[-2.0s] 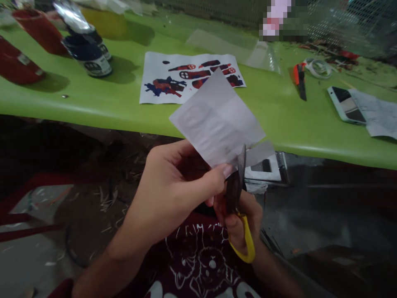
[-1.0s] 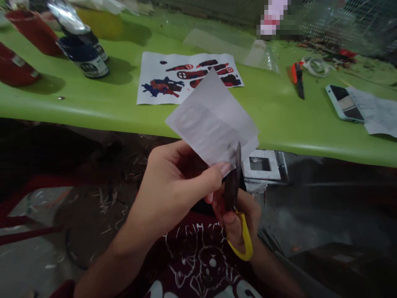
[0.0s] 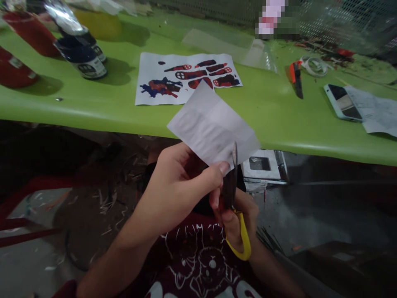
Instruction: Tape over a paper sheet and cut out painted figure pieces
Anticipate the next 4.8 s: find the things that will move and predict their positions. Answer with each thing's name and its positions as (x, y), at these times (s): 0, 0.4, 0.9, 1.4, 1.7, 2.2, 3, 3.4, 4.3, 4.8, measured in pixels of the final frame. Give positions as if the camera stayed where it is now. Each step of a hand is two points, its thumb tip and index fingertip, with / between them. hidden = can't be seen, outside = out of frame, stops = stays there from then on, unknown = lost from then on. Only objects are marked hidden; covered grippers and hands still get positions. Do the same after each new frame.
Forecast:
yellow and red handled scissors: (231, 199) (232, 199) (229, 202) (273, 168) (274, 164) (265, 167) (239, 185) (235, 178) (235, 174) (237, 172)
small paper piece with painted figure: (212, 127) (210, 127) (209, 126) (210, 139) (217, 145) (206, 203) (211, 190) (213, 201) (209, 204) (205, 204)
left hand: (232, 166)/(222, 178) (234, 166)/(223, 177) (227, 159)/(220, 171) (225, 173)/(219, 180) (226, 185)/(222, 175) (209, 171)/(220, 167) (189, 171)/(205, 164) (207, 184)/(206, 184) (208, 186)/(206, 184) (207, 189)/(205, 187)
right hand: (223, 213)/(219, 212) (223, 212)/(217, 211) (222, 222)/(214, 208) (249, 175)/(243, 164) (239, 168)/(239, 165) (242, 163)/(245, 165) (217, 188)/(223, 189) (214, 190)/(218, 184) (218, 184)/(217, 182) (210, 188)/(218, 177)

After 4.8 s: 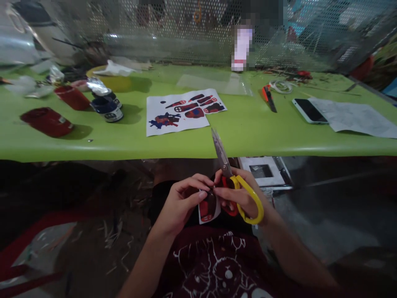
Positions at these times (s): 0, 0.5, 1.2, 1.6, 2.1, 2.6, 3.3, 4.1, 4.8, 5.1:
yellow and red handled scissors: (230, 176) (235, 175) (240, 178) (239, 177) (240, 175) (240, 177) (227, 202) stops
small paper piece with painted figure: (208, 205) (208, 200) (211, 197) (211, 193) (209, 194) (207, 193) (216, 183) (220, 183) stops
left hand: (208, 193)/(206, 191) (209, 188)/(209, 186) (212, 184)/(211, 182) (215, 185)/(214, 184) (212, 183)/(212, 181) (212, 180)/(209, 180) (217, 166)/(215, 171) (221, 166)/(219, 175) stops
right hand: (211, 192)/(216, 183) (211, 192)/(220, 179) (221, 188)/(224, 183) (219, 186)/(223, 179) (220, 183)/(225, 176) (219, 183)/(224, 178) (221, 215)/(215, 202) (220, 207)/(217, 207) (220, 202)/(220, 209) (221, 202)/(220, 209)

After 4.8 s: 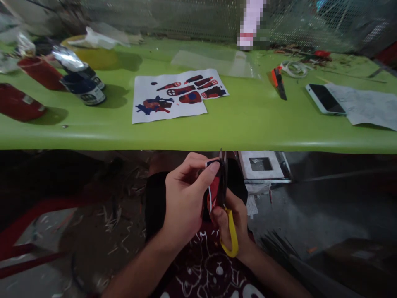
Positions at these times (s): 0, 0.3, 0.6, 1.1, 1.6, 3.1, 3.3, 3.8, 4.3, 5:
yellow and red handled scissors: (224, 204) (224, 204) (224, 204) (226, 202) (245, 192) (240, 186) (241, 190) (256, 178) (252, 162) (245, 166)
small paper piece with painted figure: (213, 184) (213, 184) (213, 184) (211, 183) (205, 185) (209, 185) (201, 184) (199, 172) (198, 136) (201, 157)
left hand: (218, 163)/(214, 173) (219, 163)/(215, 172) (218, 162)/(216, 172) (216, 161)/(214, 167) (212, 160)/(208, 165) (210, 176)/(211, 180) (204, 172)/(205, 177) (203, 162)/(204, 165) (196, 115)/(196, 122) (197, 142)/(197, 147)
right hand: (214, 205)/(214, 209) (214, 205)/(214, 209) (214, 205)/(211, 208) (215, 203)/(213, 208) (233, 194)/(229, 191) (219, 186)/(222, 179) (225, 187)/(225, 191) (247, 181)/(241, 176) (244, 165)/(237, 158) (239, 171)/(228, 163)

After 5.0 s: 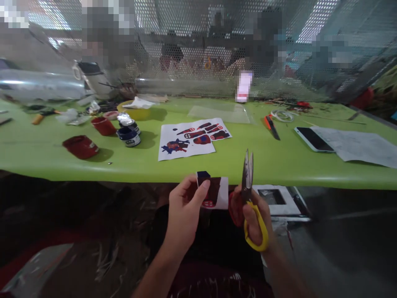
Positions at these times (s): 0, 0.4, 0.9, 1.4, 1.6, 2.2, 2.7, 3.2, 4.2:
yellow and red handled scissors: (247, 199) (240, 230) (231, 237) (232, 238) (232, 239) stops
left hand: (209, 179)/(209, 183) (202, 174)/(200, 182) (216, 183)/(215, 188) (219, 203)/(216, 213) (221, 201)/(219, 221) (222, 202)/(220, 213) (222, 203)/(219, 216) stops
right hand: (243, 203)/(234, 196) (232, 250)/(225, 218) (223, 241)/(217, 231) (224, 240)/(215, 230) (223, 245)/(219, 236) (226, 249)/(217, 240) (226, 246)/(214, 240) (227, 247)/(211, 232) (228, 247)/(211, 239)

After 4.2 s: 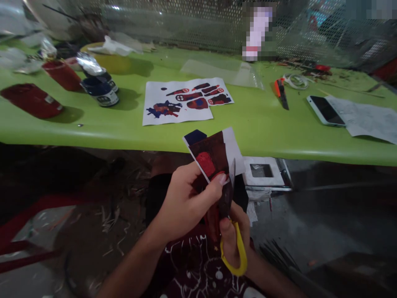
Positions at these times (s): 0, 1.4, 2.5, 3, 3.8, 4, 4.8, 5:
small paper piece with painted figure: (213, 154) (209, 155) (207, 156) (207, 156) (206, 158) (205, 158) (208, 159) (208, 160)
left hand: (223, 174)/(217, 189) (217, 173)/(211, 191) (213, 165)/(208, 189) (213, 165)/(207, 190) (211, 159)/(205, 185) (209, 159)/(204, 186) (214, 161)/(208, 186) (213, 161)/(207, 187)
right hand: (223, 217)/(205, 208) (213, 214)/(215, 224) (210, 213)/(214, 222) (210, 212)/(215, 222) (209, 216)/(213, 226) (209, 217)/(213, 224) (208, 215)/(210, 220) (209, 211)/(212, 221)

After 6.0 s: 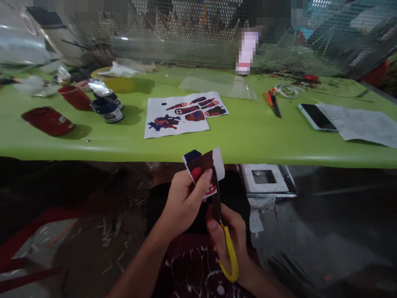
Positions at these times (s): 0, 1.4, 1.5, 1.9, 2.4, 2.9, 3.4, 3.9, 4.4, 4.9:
small paper piece with painted figure: (203, 171) (208, 174) (208, 174) (208, 175) (208, 176) (210, 178) (209, 180) (211, 181) (209, 182) (209, 184)
left hand: (209, 171)/(203, 196) (215, 172)/(207, 194) (215, 172)/(207, 194) (215, 172)/(206, 195) (216, 174)/(208, 193) (213, 167)/(207, 187) (213, 171)/(204, 192) stops
right hand: (207, 218)/(212, 232) (210, 216)/(207, 227) (210, 215)/(208, 228) (211, 220)/(209, 227) (211, 213)/(208, 225) (210, 216)/(210, 229) (211, 217)/(213, 230) (211, 220)/(209, 227) (210, 215)/(209, 226) (210, 213)/(206, 221)

